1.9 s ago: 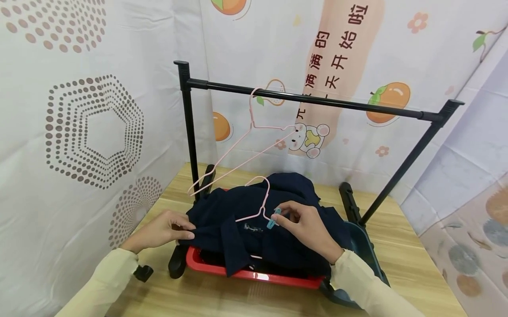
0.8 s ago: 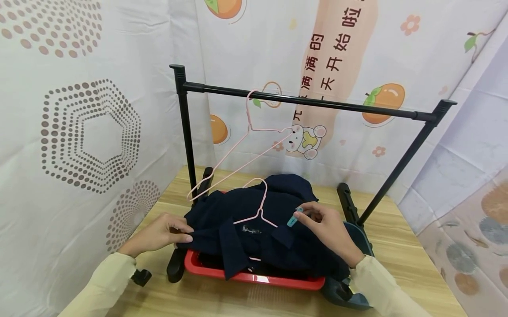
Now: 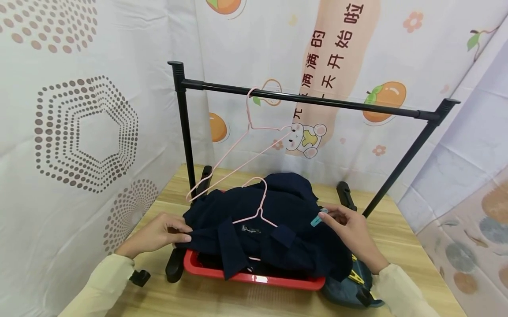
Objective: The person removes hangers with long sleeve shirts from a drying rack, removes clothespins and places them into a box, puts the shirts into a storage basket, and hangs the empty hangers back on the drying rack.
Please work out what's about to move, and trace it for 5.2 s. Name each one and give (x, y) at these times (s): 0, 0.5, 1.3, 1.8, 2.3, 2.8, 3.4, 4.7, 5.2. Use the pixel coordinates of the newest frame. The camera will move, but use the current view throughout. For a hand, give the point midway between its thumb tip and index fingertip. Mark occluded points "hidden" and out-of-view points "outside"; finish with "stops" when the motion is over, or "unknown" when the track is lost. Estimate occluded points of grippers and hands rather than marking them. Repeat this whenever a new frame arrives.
teal clothespin: (318, 218) (334, 225) (348, 235) (354, 248) hidden hidden hidden hidden hidden
pink wire hanger: (259, 217) (259, 217) (259, 217) (259, 217) (259, 217) (259, 217) (259, 217) (262, 205) (246, 217)
navy long-sleeve shirt: (265, 225) (266, 226) (266, 226) (266, 226) (266, 226) (267, 225) (267, 225) (273, 218) (277, 219)
left hand: (188, 239) (187, 239) (187, 238) (187, 238) (187, 238) (187, 239) (188, 236) (211, 221) (222, 225)
right hand: (321, 214) (338, 220) (352, 230) (357, 246) (357, 257) (357, 257) (332, 245) (328, 241) (316, 243)

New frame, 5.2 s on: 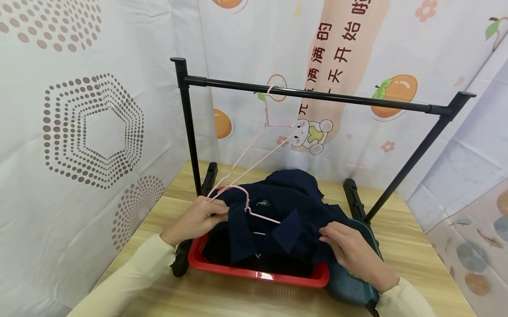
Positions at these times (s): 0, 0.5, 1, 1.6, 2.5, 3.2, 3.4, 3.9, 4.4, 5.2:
pink wire hanger: (250, 214) (246, 209) (241, 206) (241, 204) (241, 202) (253, 200) (250, 203) (249, 203) (249, 207) (248, 212)
left hand: (225, 222) (225, 212) (219, 209) (217, 205) (215, 203) (223, 204) (221, 206) (219, 206) (220, 207) (223, 210)
right hand: (320, 241) (325, 235) (330, 226) (324, 230) (316, 236) (288, 253) (289, 249) (307, 233) (317, 223) (305, 232)

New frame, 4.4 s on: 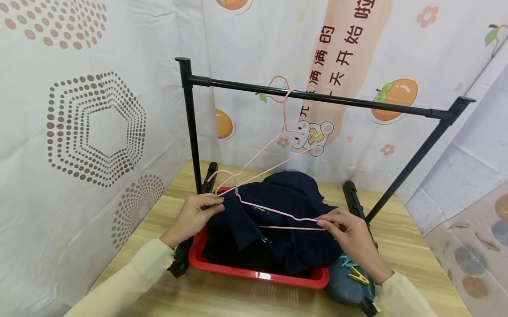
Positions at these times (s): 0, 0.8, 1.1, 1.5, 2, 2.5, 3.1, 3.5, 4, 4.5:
pink wire hanger: (250, 208) (251, 211) (254, 212) (262, 214) (279, 212) (293, 213) (310, 213) (323, 215) (336, 218) (348, 203)
left hand: (222, 207) (224, 210) (223, 212) (220, 213) (211, 212) (207, 213) (205, 215) (207, 215) stops
right hand: (318, 224) (306, 233) (313, 233) (323, 233) (340, 233) (354, 235) (368, 237) (381, 241) (396, 240) (414, 232)

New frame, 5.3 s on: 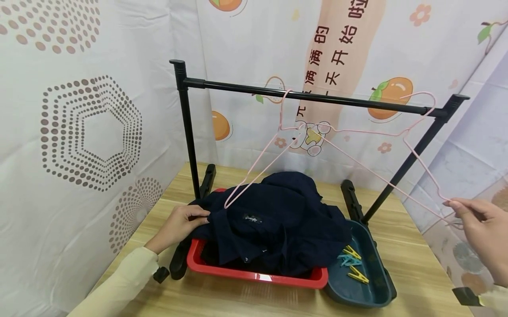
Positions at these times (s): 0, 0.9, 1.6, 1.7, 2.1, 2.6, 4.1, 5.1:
pink wire hanger: (395, 157) (378, 158) stops
left hand: (206, 220) (206, 219) (205, 218) (205, 219) (192, 216) (182, 231) (225, 237) (204, 203)
right hand: (451, 204) (417, 219) (382, 227) (373, 230) (338, 228) (323, 226) (285, 246) (318, 208)

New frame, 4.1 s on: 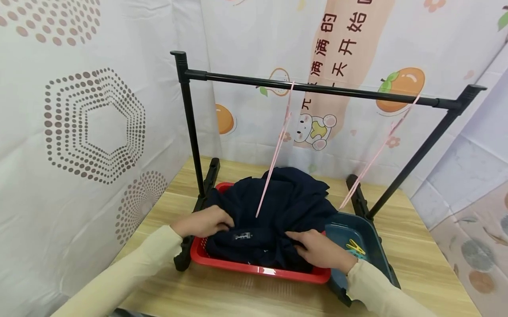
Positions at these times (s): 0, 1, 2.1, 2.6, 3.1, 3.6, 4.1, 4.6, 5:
left hand: (228, 231) (208, 197) (231, 178) (232, 230) (225, 201) (234, 179) (230, 187) (223, 182) (227, 229)
right hand: (288, 241) (323, 203) (311, 187) (283, 239) (302, 209) (308, 192) (311, 197) (303, 186) (286, 233)

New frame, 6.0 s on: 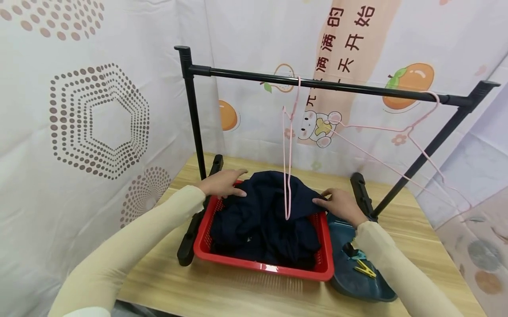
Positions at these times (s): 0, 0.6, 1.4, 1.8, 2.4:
left hand: (245, 184) (257, 185) (237, 190) (214, 226) unknown
right hand: (318, 198) (322, 197) (318, 197) (309, 240) (301, 259)

